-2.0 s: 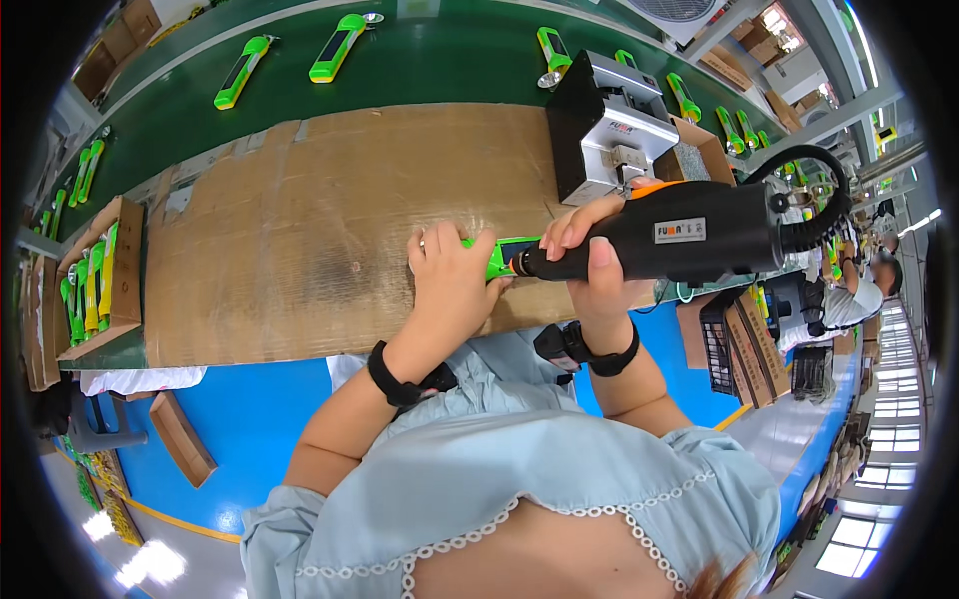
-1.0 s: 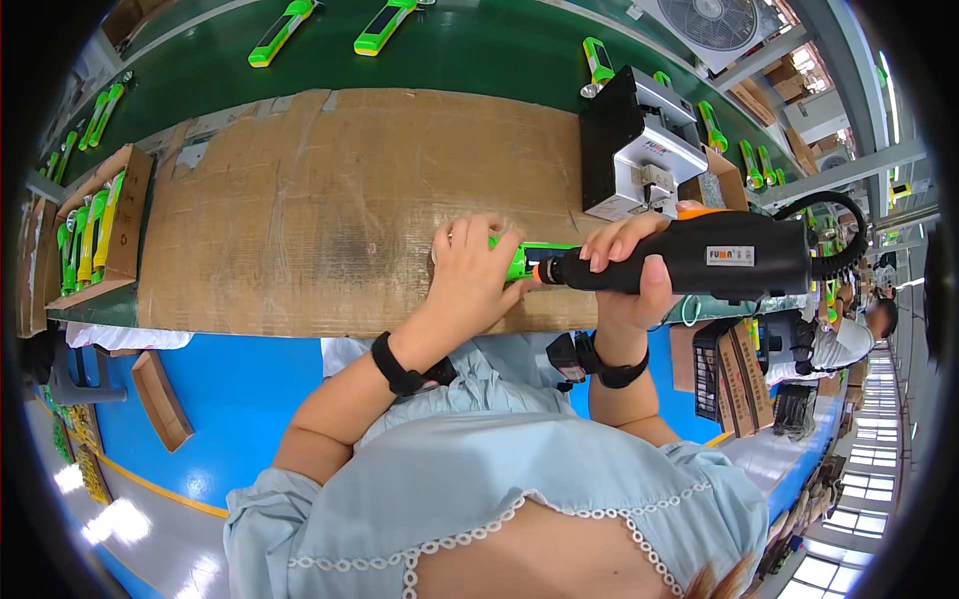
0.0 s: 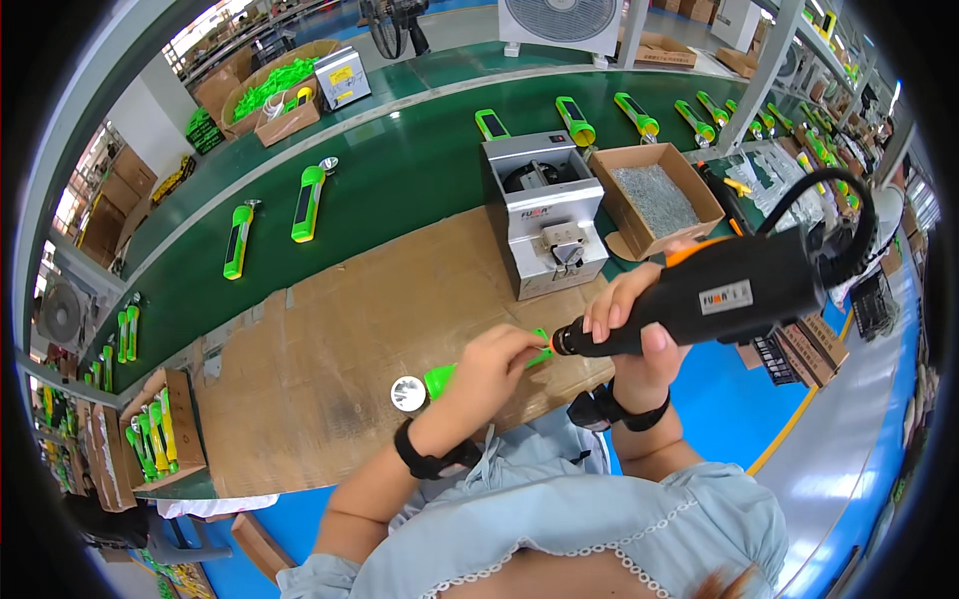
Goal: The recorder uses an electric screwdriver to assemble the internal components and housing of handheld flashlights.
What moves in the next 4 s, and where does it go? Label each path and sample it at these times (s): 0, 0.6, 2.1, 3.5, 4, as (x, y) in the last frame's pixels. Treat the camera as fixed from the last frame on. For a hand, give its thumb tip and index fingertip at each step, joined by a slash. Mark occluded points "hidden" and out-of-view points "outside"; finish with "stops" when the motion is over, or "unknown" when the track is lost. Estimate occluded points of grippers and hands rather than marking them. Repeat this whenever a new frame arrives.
black electric screwdriver: (704, 297) (657, 167) (547, 342) (518, 341) (522, 349)
green and yellow solar flashlight: (487, 364) (487, 364) (469, 373) (465, 373) (475, 373)
left hand: (533, 353)/(536, 343) (524, 194)/(498, 171) (483, 389)/(461, 359) (482, 386)/(462, 360) (488, 392)/(465, 358)
right hand: (650, 330)/(665, 234) (584, 191)/(609, 163) (489, 368)/(511, 279) (485, 390)/(478, 290) (468, 387)/(477, 310)

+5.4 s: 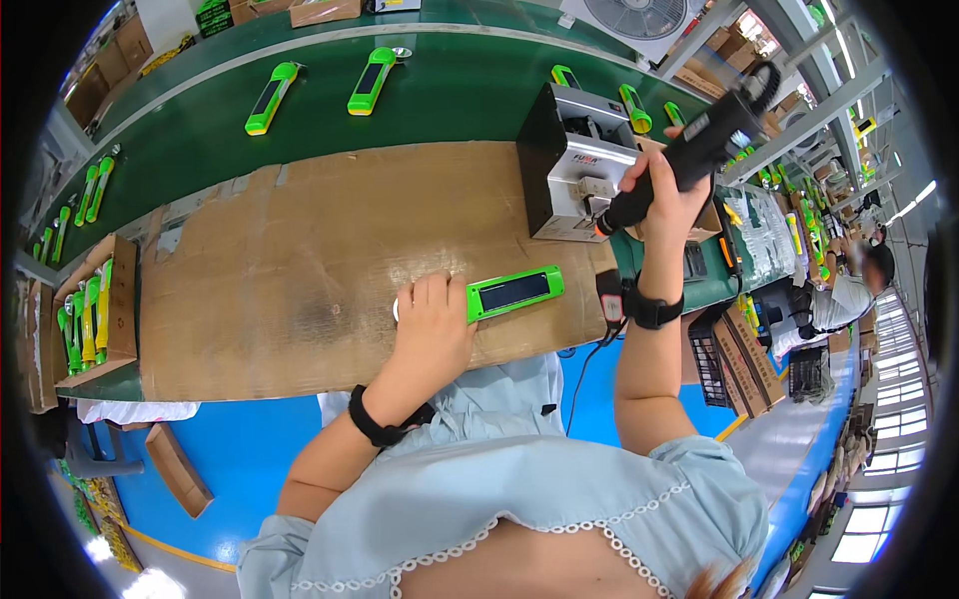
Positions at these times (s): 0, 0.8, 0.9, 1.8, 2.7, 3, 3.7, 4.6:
black electric screwdriver: (689, 157) (590, 208) (584, 205) (739, 247) (663, 269) (667, 265) (657, 271) (668, 262)
green and yellow solar flashlight: (494, 297) (481, 302) (480, 300) (490, 314) (509, 223) (505, 212) (488, 88) (488, 88)
green and yellow solar flashlight: (370, 81) (370, 81) (370, 81) (370, 81) (370, 81) (370, 81) (401, 80) (350, 236)
green and yellow solar flashlight: (270, 99) (270, 99) (270, 99) (270, 99) (270, 99) (270, 99) (270, 99) (279, 222)
left hand: (470, 324)/(465, 279) (459, 329)/(463, 283) (458, 328)/(463, 281) (439, 333)/(442, 293) (403, 293)/(389, 234) (411, 279)/(396, 223) (454, 80)/(419, 80) (340, 300)/(310, 266)
right hand: (653, 153)/(666, 132) (523, 229)/(545, 174) (511, 228)/(534, 177) (692, 242)/(718, 198) (607, 265)/(641, 237) (606, 267)/(646, 229) (612, 272)/(646, 241) (630, 258)/(659, 233)

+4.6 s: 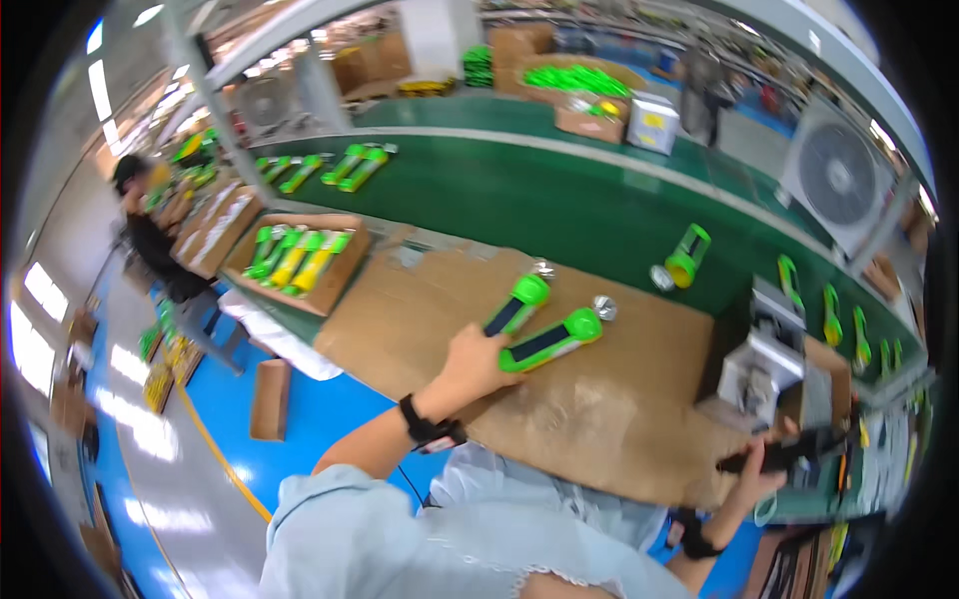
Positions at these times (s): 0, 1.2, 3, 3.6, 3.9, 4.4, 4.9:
black electric screwdriver: (782, 452) (783, 461) (823, 365) (755, 386) (742, 382) (850, 387) (839, 369)
green and yellow solar flashlight: (553, 338) (592, 425) stops
green and yellow solar flashlight: (515, 307) (491, 323) stops
left hand: (517, 380)/(506, 342) (634, 458)/(634, 424) (641, 456)/(651, 428) (640, 457)/(647, 426) (641, 456)/(645, 426) (644, 449)/(650, 425) (578, 441)/(581, 408)
right hand: (754, 439)/(785, 423) (742, 458)/(777, 408) (793, 353)/(811, 332) (701, 385)/(728, 374) (693, 383)/(720, 365) (827, 362)/(860, 350) (820, 345)/(842, 335)

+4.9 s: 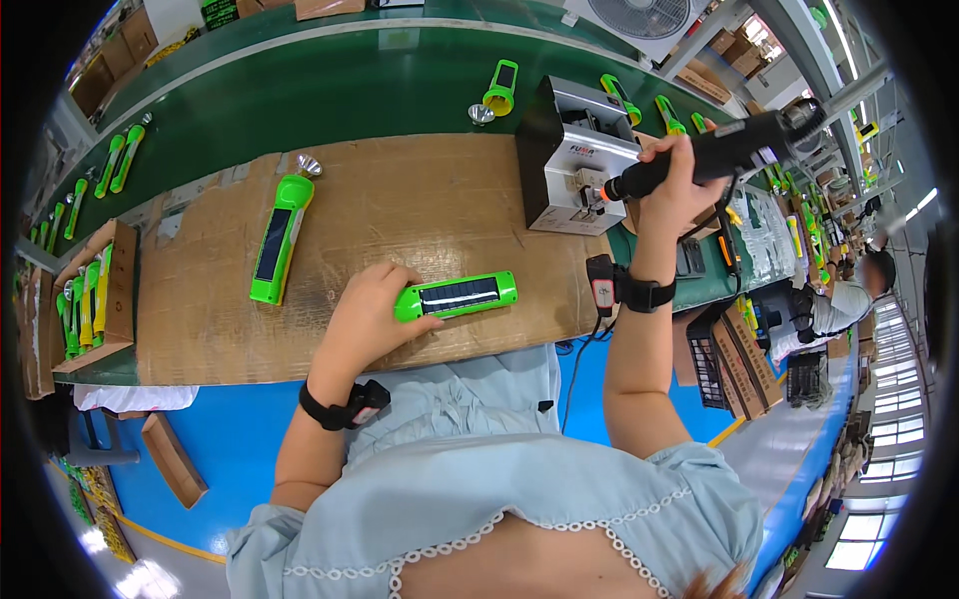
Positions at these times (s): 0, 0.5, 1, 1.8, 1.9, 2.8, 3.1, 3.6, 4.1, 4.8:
black electric screwdriver: (707, 156) (672, 196) (542, 245) (518, 253) (519, 258) (553, 270) (668, 264) (684, 140) (670, 194) (574, 213)
green and yellow solar flashlight: (442, 298) (441, 300) (440, 299) (438, 299) (437, 299) (449, 309) (470, 312) (467, 318) (470, 318) (459, 316)
left hand: (430, 320)/(414, 283) (421, 323)/(413, 287) (426, 321)/(413, 285) (428, 320)/(413, 286) (427, 319)/(412, 287) (441, 330)/(430, 294) (456, 337)/(443, 297) (442, 340)/(437, 297) stops
right hand: (676, 133)/(700, 123) (629, 190)/(647, 143) (459, 272)/(500, 186) (441, 280)/(478, 202) (439, 283)/(477, 206) (488, 295)/(513, 203) (636, 268)/(661, 178) (658, 118)/(685, 113) (633, 177)/(649, 151) (475, 244)/(480, 245)

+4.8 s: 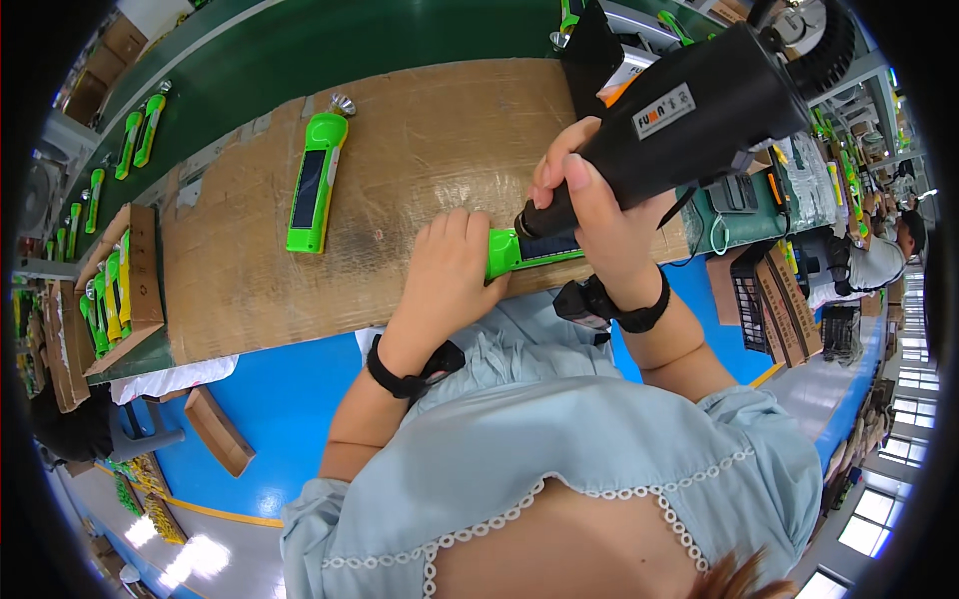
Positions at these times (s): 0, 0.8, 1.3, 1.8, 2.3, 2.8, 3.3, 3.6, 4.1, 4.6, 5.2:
black electric screwdriver: (667, 132) (622, 151) (709, 123) (632, 81) (644, 89) (652, 96) (656, 102) (653, 100) (621, 123) (579, 83) (714, 141)
green and yellow solar flashlight: (521, 249) (526, 245) (529, 235) (462, 129) (481, 35) (479, 42) (488, 50) (485, 51) (491, 26) outside outside
green and yellow solar flashlight: (315, 181) (315, 181) (315, 181) (315, 181) (315, 181) (315, 181) (315, 181) (315, 181) (315, 181) (315, 181) (453, 207)
left hand: (498, 271)/(490, 230) (512, 270)/(505, 225) (504, 261)/(494, 222) (440, 186)/(412, 160) (442, 83)/(429, 55) (415, 73)/(418, 70) (442, 100)/(435, 66) (442, 102)/(436, 69) (483, 67)/(447, 54) (394, 86)/(381, 77) (418, 229)/(418, 176)
right hand: (559, 163)/(562, 165) (538, 185)/(567, 119) (650, 111)/(682, 62) (573, 88)/(611, 63) (580, 89)/(629, 62) (566, 99)/(600, 77) (567, 107)/(586, 93) (566, 104)/(584, 91) (531, 142)/(577, 82) (533, 103)/(586, 57) (663, 136)/(693, 107)

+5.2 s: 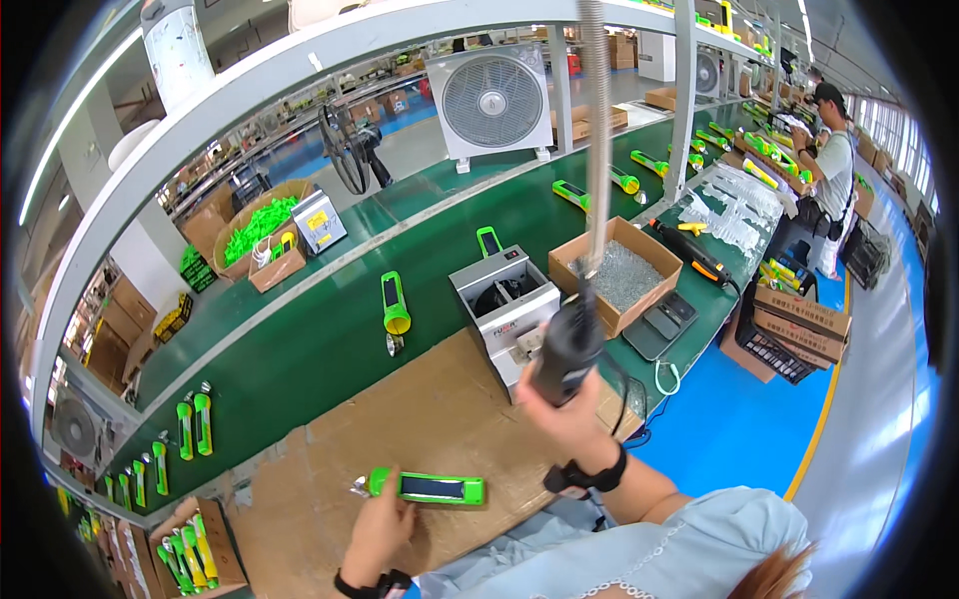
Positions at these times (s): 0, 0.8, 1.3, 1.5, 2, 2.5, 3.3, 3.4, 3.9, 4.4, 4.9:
black electric screwdriver: (566, 352) (551, 263) (577, 367) (566, 371) (546, 361) (540, 357) (525, 358) (556, 351) (575, 262) (576, 323) (533, 333)
green and yellow solar flashlight: (426, 487) (453, 451) (450, 451) (449, 453) (449, 452) (447, 451) (449, 448) (450, 450) stops
left hand: (412, 506)/(397, 469) (451, 464)/(434, 440) (450, 466)/(436, 443) (452, 467)/(434, 445) (450, 465)/(433, 446) (451, 466)/(432, 447) (450, 464)/(431, 445) (450, 465)/(432, 446) (443, 465)/(431, 441) (447, 471)/(434, 448) (450, 471)/(435, 446)
right hand: (516, 389)/(538, 335) (517, 282)/(531, 263) (523, 390)/(545, 337) (511, 399)/(539, 340) (498, 387)/(518, 345) (497, 389)/(513, 362) (485, 388)/(505, 347) (503, 375)/(528, 329) (534, 273)/(560, 249) (525, 342)/(544, 304) (491, 361)/(511, 331)

